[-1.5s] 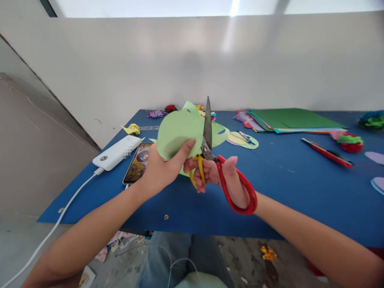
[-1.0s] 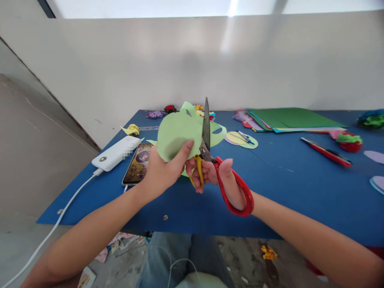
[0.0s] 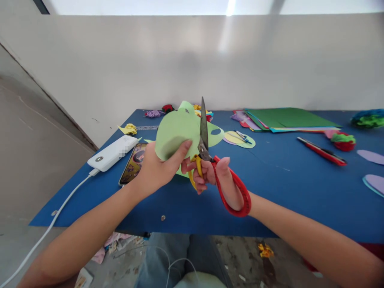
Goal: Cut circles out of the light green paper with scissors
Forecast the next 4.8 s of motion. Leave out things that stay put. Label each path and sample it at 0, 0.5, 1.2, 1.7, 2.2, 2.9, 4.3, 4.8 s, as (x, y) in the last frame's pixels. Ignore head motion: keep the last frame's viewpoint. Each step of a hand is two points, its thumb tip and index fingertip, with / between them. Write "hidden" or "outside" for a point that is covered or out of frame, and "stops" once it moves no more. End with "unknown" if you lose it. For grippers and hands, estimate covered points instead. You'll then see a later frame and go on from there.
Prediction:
red and yellow handled scissors: (204, 151) (205, 151) (218, 138) (223, 129) (239, 119) (242, 133) (248, 132) (293, 123)
light green paper sheet: (192, 114) (191, 159) (202, 121) (207, 111) (188, 138) (187, 136) (180, 125) (177, 124)
light green paper circle: (177, 135) (177, 134) (178, 140) (189, 145) (214, 145) (231, 162) (231, 154) (269, 128)
left hand: (191, 142)/(185, 165) (189, 141)/(181, 163) (192, 153)/(185, 161) (191, 153)/(185, 122) (187, 142)/(185, 140) (183, 138)/(178, 140) (173, 133)/(164, 142) (171, 124)/(168, 125)
right hand: (227, 153)/(191, 175) (227, 153)/(193, 175) (201, 151)/(207, 157) (208, 143)/(222, 151) (227, 142)/(244, 138) (240, 153)/(257, 147) (243, 148)/(249, 148) (274, 129)/(276, 132)

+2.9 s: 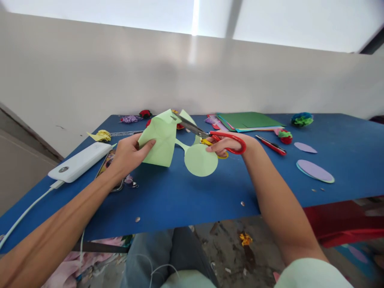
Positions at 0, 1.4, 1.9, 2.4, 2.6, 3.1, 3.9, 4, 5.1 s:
red and yellow handled scissors: (205, 134) (211, 133) (247, 125) (243, 138) (242, 138) (236, 139) (230, 138) (228, 137) (229, 115)
light green paper sheet: (160, 140) (151, 130) (148, 129) (156, 135) (158, 138) (160, 139) (207, 133) (205, 132) (183, 117)
light green paper circle: (201, 160) (201, 154) (232, 130) (228, 139) (228, 139) (221, 140) hidden hidden (215, 142)
left hand: (155, 142)/(152, 144) (146, 138)/(137, 147) (141, 129)/(140, 130) (147, 132)/(150, 132) (150, 135)/(153, 133) (152, 137)/(155, 134) (204, 131)/(207, 130) (203, 130)/(205, 129) (165, 101)/(172, 100)
right hand: (205, 151)/(218, 146) (208, 147)/(213, 147) (236, 130)/(237, 133) (233, 138)/(234, 140) (234, 140)/(236, 142) (227, 143)/(231, 144) (222, 136)/(222, 137) (219, 135)/(220, 136) (241, 105)/(220, 125)

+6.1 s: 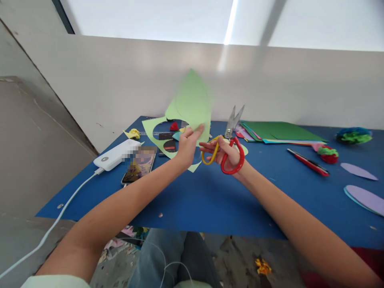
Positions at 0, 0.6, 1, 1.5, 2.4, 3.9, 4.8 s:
red and yellow handled scissors: (228, 138) (266, 134) (268, 133) (255, 128) (241, 132) (211, 149) (210, 154)
light green paper sheet: (191, 108) (233, 119) (237, 117) (207, 128) (199, 87) (189, 123) (188, 131)
left hand: (205, 125)/(205, 127) (245, 186)/(225, 197) (213, 135)/(205, 138) (203, 133)/(202, 132) (197, 79)/(199, 78) (206, 129)/(204, 134) (206, 134)/(200, 151)
right hand: (219, 136)/(213, 146) (240, 129)/(250, 132) (244, 127)/(253, 129) (229, 132)/(233, 136) (241, 132)/(223, 147) (226, 149)/(197, 169) (219, 150)/(189, 166)

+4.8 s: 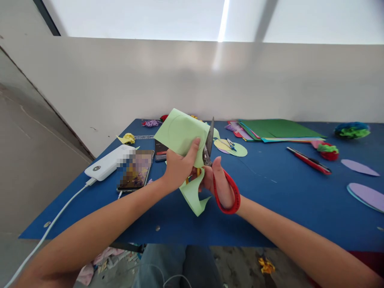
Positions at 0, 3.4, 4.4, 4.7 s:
left hand: (203, 139)/(197, 156) (208, 148)/(203, 152) stops
right hand: (217, 155)/(186, 173) (224, 157)/(192, 176) (225, 156)/(201, 180) (224, 155)/(201, 179)

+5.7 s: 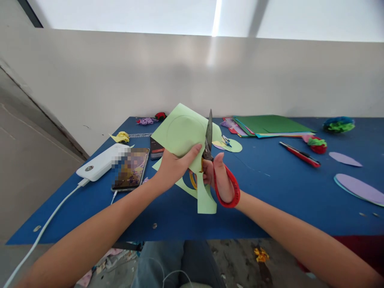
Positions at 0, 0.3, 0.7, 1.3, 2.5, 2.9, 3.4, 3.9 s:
light green paper sheet: (184, 134) (183, 134) (182, 134) (181, 132) (194, 126) (195, 127) (194, 131) (194, 131)
left hand: (202, 146)/(196, 151) (201, 146)/(195, 152) (203, 145)/(195, 152) (192, 139)/(191, 142) (197, 139)/(187, 154) (198, 142)/(189, 154) (199, 143)/(191, 156) (201, 143)/(192, 157)
right hand: (221, 151)/(192, 177) (220, 149)/(195, 174) (217, 149)/(199, 173) (215, 151)/(198, 174) (213, 164)/(183, 168) (218, 160)/(184, 169) (222, 156)/(194, 175) (221, 156)/(193, 173)

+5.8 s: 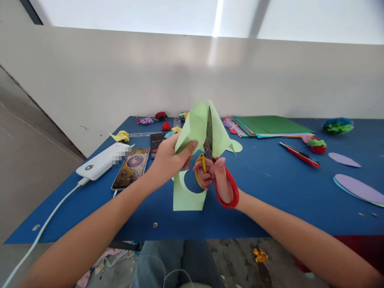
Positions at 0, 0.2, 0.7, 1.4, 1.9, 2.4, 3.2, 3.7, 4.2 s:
red and yellow handled scissors: (209, 153) (209, 152) (208, 152) (207, 153) (206, 152) (204, 152) (208, 151) (199, 158) (204, 156)
light green paper sheet: (199, 130) (199, 129) (197, 130) (203, 130) (208, 132) (188, 131) (192, 124) (179, 129) hidden
left hand: (200, 142)/(189, 156) (199, 143)/(187, 156) (196, 143)/(183, 158) (194, 144)/(180, 155) (192, 144)/(177, 153) (187, 138)/(182, 147) (177, 130)/(178, 147) (181, 133)/(172, 161) unknown
right hand: (222, 155)/(197, 172) (222, 155)/(199, 171) (221, 156)/(199, 172) (217, 159)/(199, 173) (212, 156)/(201, 172) (207, 154)/(201, 172) (216, 149)/(202, 169) (217, 168)/(189, 184) (224, 159)/(190, 181)

